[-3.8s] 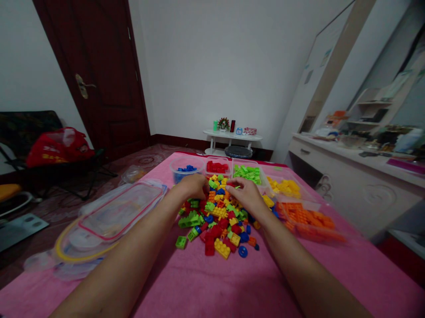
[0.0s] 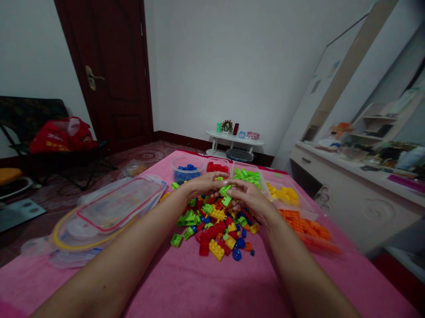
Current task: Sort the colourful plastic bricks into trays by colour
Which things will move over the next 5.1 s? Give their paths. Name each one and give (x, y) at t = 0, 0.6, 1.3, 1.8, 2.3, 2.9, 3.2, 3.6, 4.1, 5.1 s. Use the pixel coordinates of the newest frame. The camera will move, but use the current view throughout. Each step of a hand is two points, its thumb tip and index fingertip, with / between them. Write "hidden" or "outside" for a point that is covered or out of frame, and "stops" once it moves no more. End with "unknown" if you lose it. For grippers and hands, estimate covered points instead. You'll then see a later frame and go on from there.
handful of green bricks: (225, 193) (248, 176) hidden hidden hidden hidden hidden hidden hidden hidden
handful of yellow bricks: hidden hidden hidden (224, 179) (231, 181) (277, 176) hidden hidden hidden hidden
left hand: (231, 183)/(231, 178) (233, 186)/(233, 186) (217, 214)/(219, 209) (231, 175)/(226, 182) (235, 183)/(228, 183) (223, 190)/(222, 189) (220, 201)/(220, 195) (212, 204)/(213, 197) (206, 206)/(206, 204) (224, 179)/(226, 175)
right hand: (228, 192)/(225, 183) (250, 178)/(257, 169) (239, 208)/(231, 192) (240, 201)/(233, 196) (226, 188)/(226, 185) (272, 181)/(275, 180) (275, 182)/(287, 172) (242, 206)/(240, 203) (240, 201)/(236, 200) (235, 178)/(230, 180)

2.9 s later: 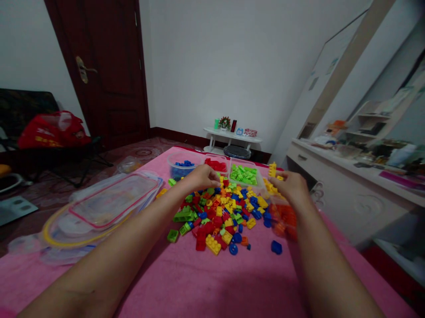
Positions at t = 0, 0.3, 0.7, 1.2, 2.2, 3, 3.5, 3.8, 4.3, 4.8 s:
clear tray of orange bricks: (284, 220) (284, 220) (284, 220) (284, 220) (284, 220) (284, 220) (284, 220) (284, 220) (284, 220) (305, 228)
left hand: (220, 186)/(219, 185) (217, 197)/(218, 191) (209, 200)/(210, 192) (203, 202)/(203, 200) (221, 174)/(223, 171) (223, 173)/(225, 173) (223, 172)/(225, 173) (223, 172)/(226, 173) (252, 214)/(254, 205) (270, 257)/(269, 239)
right hand: (269, 177)/(272, 176) (272, 178)/(284, 168) (239, 202)/(237, 199) (237, 197)/(233, 196) (232, 174)/(228, 176) (248, 154)/(251, 157) (236, 191)/(250, 192) (235, 191)/(245, 192) (256, 190)/(252, 185) (281, 222)/(276, 211)

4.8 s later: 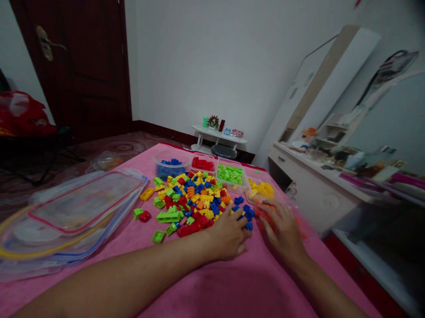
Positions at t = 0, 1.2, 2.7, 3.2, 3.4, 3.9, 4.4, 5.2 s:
clear tray of orange bricks: (282, 223) (295, 231) stops
small orange brick: hidden hidden hidden (240, 174) (281, 171) hidden hidden hidden
handful of orange bricks: hidden hidden hidden hidden hidden hidden (217, 183) (216, 192)
left hand: (252, 250)/(252, 234) (230, 205)/(227, 200) (204, 173)/(205, 170) (225, 183)/(231, 168) (218, 183)/(221, 178) (204, 196)/(208, 189) (218, 186)/(212, 188) (195, 196)/(199, 193)
right hand: (263, 218)/(259, 208) (234, 209)/(239, 196) (211, 190)/(214, 188) (239, 174)/(238, 174) (273, 174)/(273, 173) (245, 189)/(245, 190) (218, 190)/(219, 174) (216, 196)/(209, 187)

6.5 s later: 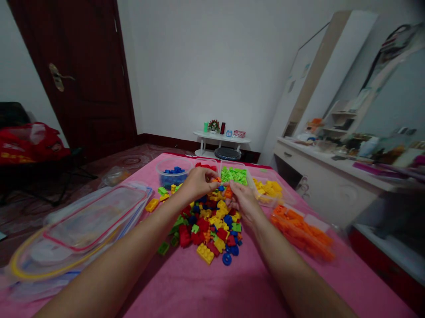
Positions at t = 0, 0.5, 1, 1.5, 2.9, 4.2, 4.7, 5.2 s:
handful of orange bricks: (227, 191) (250, 181) hidden hidden hidden hidden hidden hidden
left hand: (218, 185)/(219, 183) (236, 190)/(237, 181) (231, 197)/(235, 189) (211, 198)/(217, 194) (208, 194)/(211, 193) (213, 200)/(213, 202) (226, 179)/(226, 178) (224, 185)/(231, 181)
right hand: (229, 181)/(225, 184) (250, 171)/(245, 173) unknown

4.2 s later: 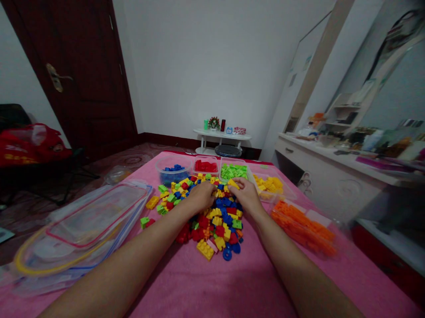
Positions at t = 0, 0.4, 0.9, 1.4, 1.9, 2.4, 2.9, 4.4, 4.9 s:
handful of yellow bricks: (233, 185) (227, 183) (227, 188) (272, 167) hidden hidden hidden hidden hidden
handful of green bricks: hidden hidden hidden hidden hidden hidden hidden (225, 187) (231, 166)
left hand: (213, 197)/(214, 199) (225, 176)/(226, 175) (224, 182)/(230, 178) (217, 184)/(221, 179) (212, 190)/(218, 189) (213, 193)/(216, 193) (212, 194)/(217, 193) (219, 186)/(223, 187) (202, 165)/(205, 164)
right hand: (229, 187)/(231, 182) (232, 180)/(230, 179) (227, 179)/(227, 180) (270, 162)/(272, 163) (227, 183)/(223, 179) (228, 188)/(227, 187) (243, 209)/(245, 211) (222, 177)/(221, 178) (228, 158)/(229, 159)

